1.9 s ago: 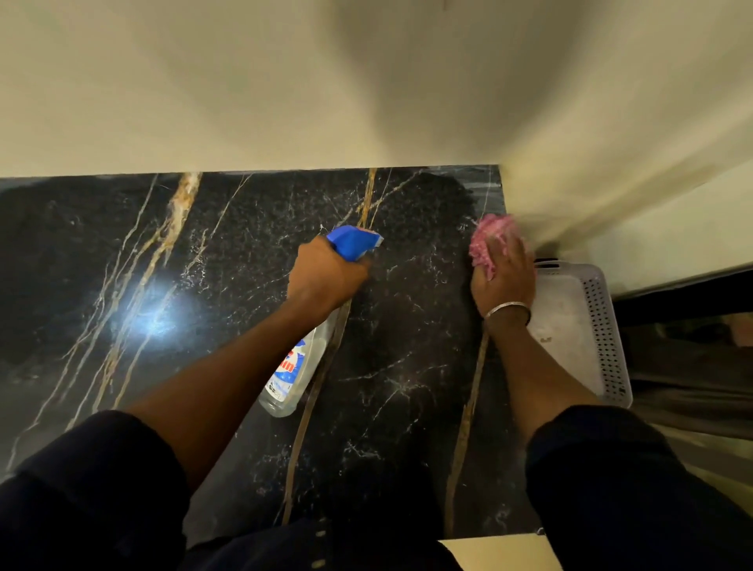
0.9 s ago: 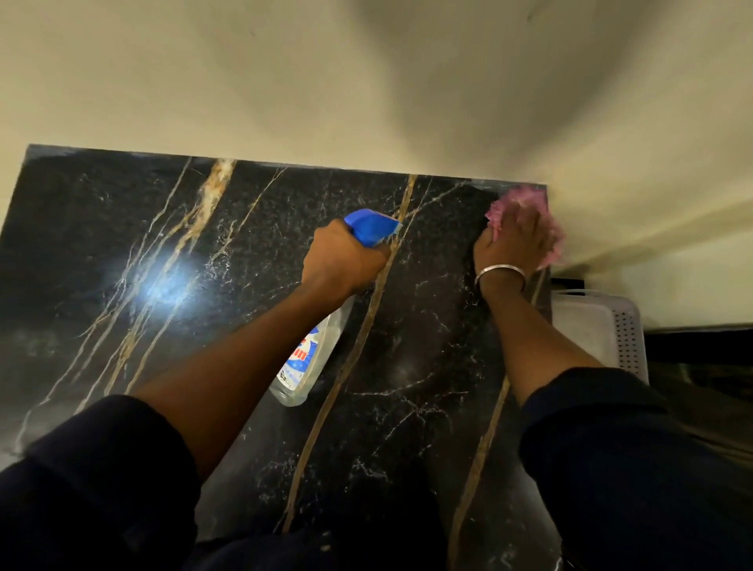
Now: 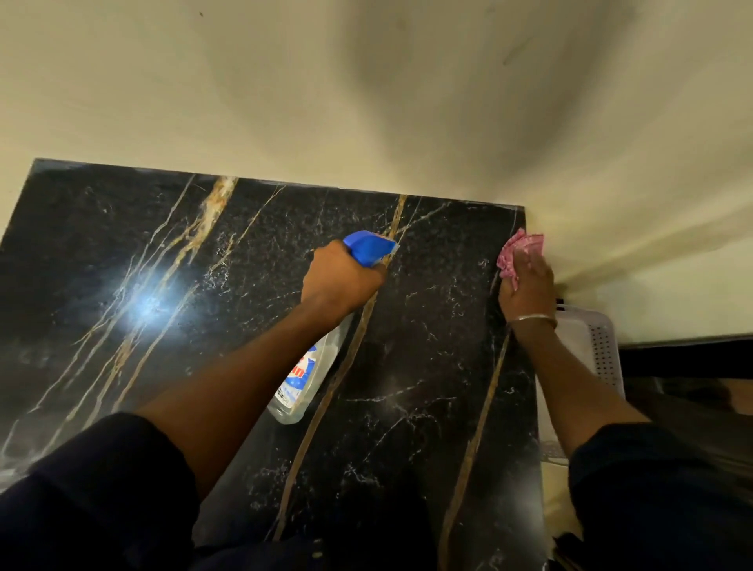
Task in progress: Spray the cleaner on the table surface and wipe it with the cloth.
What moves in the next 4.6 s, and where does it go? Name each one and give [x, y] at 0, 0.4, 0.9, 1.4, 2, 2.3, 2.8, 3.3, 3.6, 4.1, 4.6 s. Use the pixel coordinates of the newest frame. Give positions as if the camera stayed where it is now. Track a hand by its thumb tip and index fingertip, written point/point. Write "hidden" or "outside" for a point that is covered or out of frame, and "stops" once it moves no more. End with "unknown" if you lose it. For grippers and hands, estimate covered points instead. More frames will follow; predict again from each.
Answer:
clear spray bottle with blue nozzle: [331, 336] [345, 380] [374, 437] [387, 487] [403, 541] [390, 541] [376, 521] [396, 506] [389, 489] [406, 459] [410, 402]
pink checked cloth: [519, 254] [519, 345] [532, 406] [546, 418] [521, 520] [519, 516] [517, 420] [517, 508] [512, 396] [516, 459] [509, 335]
left hand: [378, 265]/[368, 254] [399, 311]/[385, 295] [462, 389]/[441, 354] [484, 445]/[475, 405] [506, 510]/[485, 465] [488, 498]/[470, 459] [472, 468]/[444, 429] [484, 447]/[458, 415] [472, 425]/[444, 396] [488, 398]/[460, 372] [469, 339]/[449, 318]
right hand: [510, 278]/[515, 255] [517, 371]/[512, 346] [567, 423]/[544, 382] [583, 441]/[560, 394] [502, 554]/[514, 503] [495, 546]/[512, 500] [499, 453]/[507, 409] [501, 542]/[509, 495] [498, 432]/[504, 388] [502, 492]/[507, 447] [499, 370]/[501, 329]

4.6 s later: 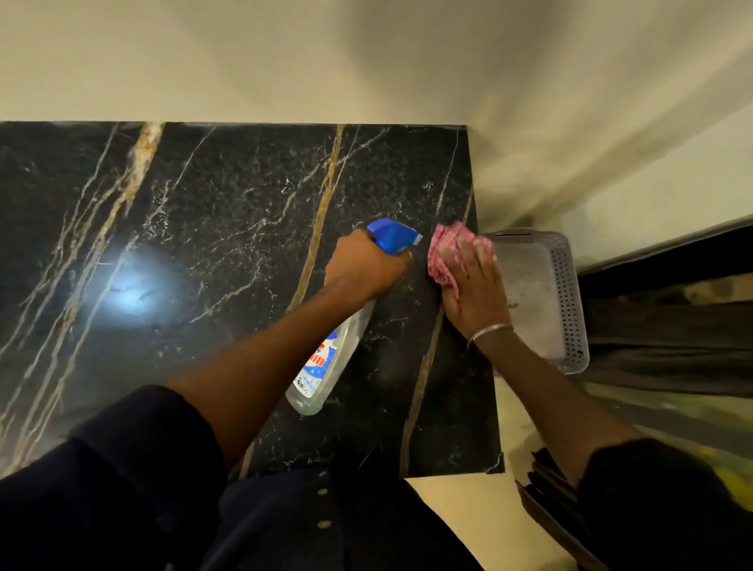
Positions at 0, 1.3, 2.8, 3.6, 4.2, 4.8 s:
clear spray bottle with blue nozzle: [355, 320] [335, 292] [197, 235] [165, 228] outside outside
pink checked cloth: [456, 253] [450, 203] [382, 140] [352, 145] [149, 142] outside
left hand: [406, 252]/[388, 236] [376, 225]/[363, 210] [229, 160]/[219, 148] [199, 153]/[188, 141] [10, 151]/[0, 147] outside
right hand: [449, 288]/[449, 249] [443, 235]/[444, 201] [371, 164]/[377, 138] [325, 158]/[344, 129] [115, 155]/[140, 121] outside

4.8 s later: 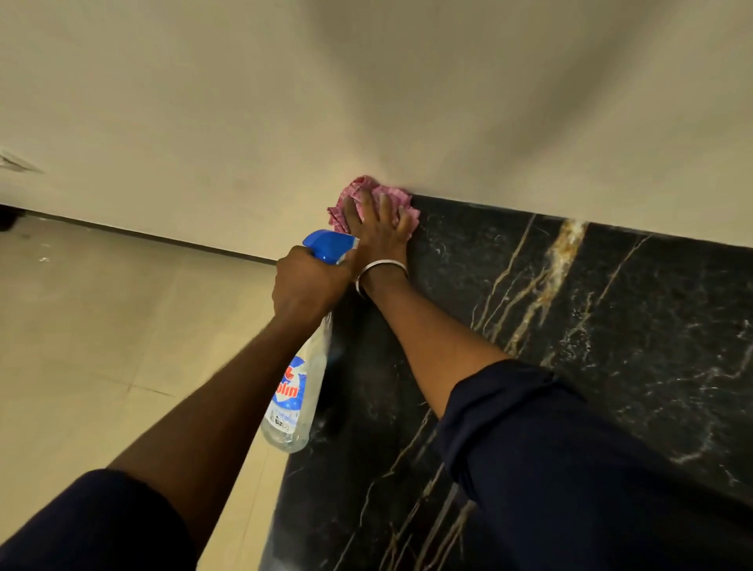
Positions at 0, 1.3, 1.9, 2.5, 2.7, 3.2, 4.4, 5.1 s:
clear spray bottle with blue nozzle: [313, 344] [355, 367] [210, 416] [229, 454] [234, 439] [243, 420] outside outside
pink checked cloth: [373, 207] [528, 241] [362, 239] [328, 389] [345, 321] [369, 206] outside outside
left hand: [359, 244]/[326, 247] [403, 278]/[382, 263] [246, 324]/[231, 321] [273, 365]/[258, 358] [275, 351]/[260, 343] [280, 329]/[266, 325] [236, 558]/[217, 570] outside
right hand: [342, 247]/[349, 195] [487, 253]/[512, 219] [340, 267]/[343, 228] [295, 421]/[304, 374] [311, 351]/[326, 313] [348, 230]/[353, 199] outside/[259, 563] outside

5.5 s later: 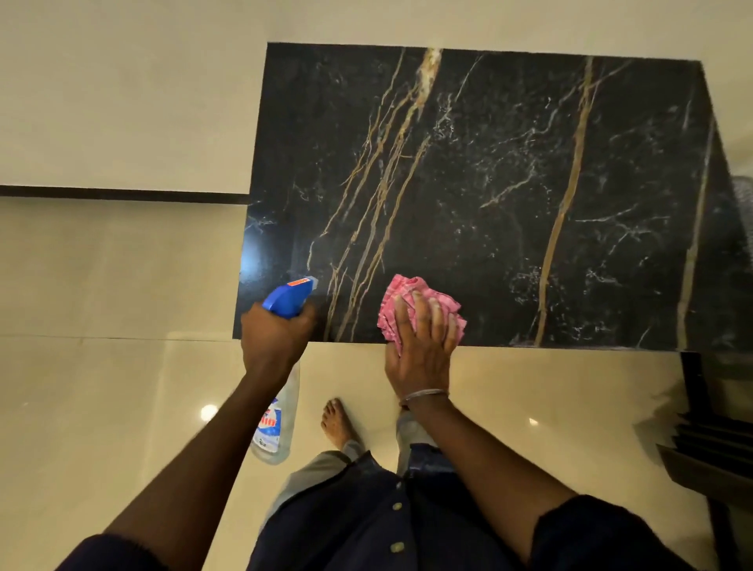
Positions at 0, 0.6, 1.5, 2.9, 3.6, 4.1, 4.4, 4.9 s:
clear spray bottle with blue nozzle: [286, 380] [219, 400] [490, 359] [335, 185] [417, 135] [453, 174] [487, 218] [493, 268]
pink checked cloth: [418, 310] [269, 301] [597, 301] [385, 162] [595, 113] [482, 207] [604, 220] [524, 243]
left hand: [304, 308]/[294, 320] [244, 319]/[229, 328] [527, 290]/[514, 287] [370, 124]/[357, 124] [450, 72]/[438, 70] [477, 111]/[465, 114] [516, 154]/[506, 158] [526, 189]/[519, 190]
right hand: [394, 343]/[402, 301] [243, 348]/[252, 307] [575, 329]/[581, 292] [362, 188]/[367, 155] [561, 125]/[579, 103] [482, 240]/[465, 201] [589, 254]/[583, 216] [512, 270]/[501, 236]

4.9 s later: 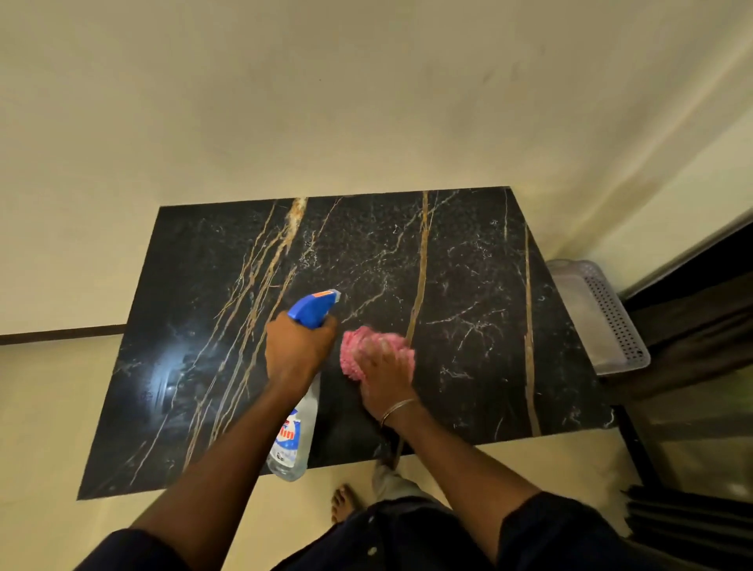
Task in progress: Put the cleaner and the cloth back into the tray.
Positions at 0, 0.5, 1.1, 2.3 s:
clear spray bottle with blue nozzle: [306, 393] [297, 385] [478, 266] [597, 302]
pink checked cloth: [375, 353] [398, 321] [542, 259] [596, 327]
left hand: [329, 319]/[321, 321] [312, 307]/[305, 307] [510, 206]/[498, 214] [613, 303]/[598, 297]
right hand: [367, 380]/[355, 349] [399, 319]/[395, 308] [546, 252]/[548, 252] [610, 328]/[613, 336]

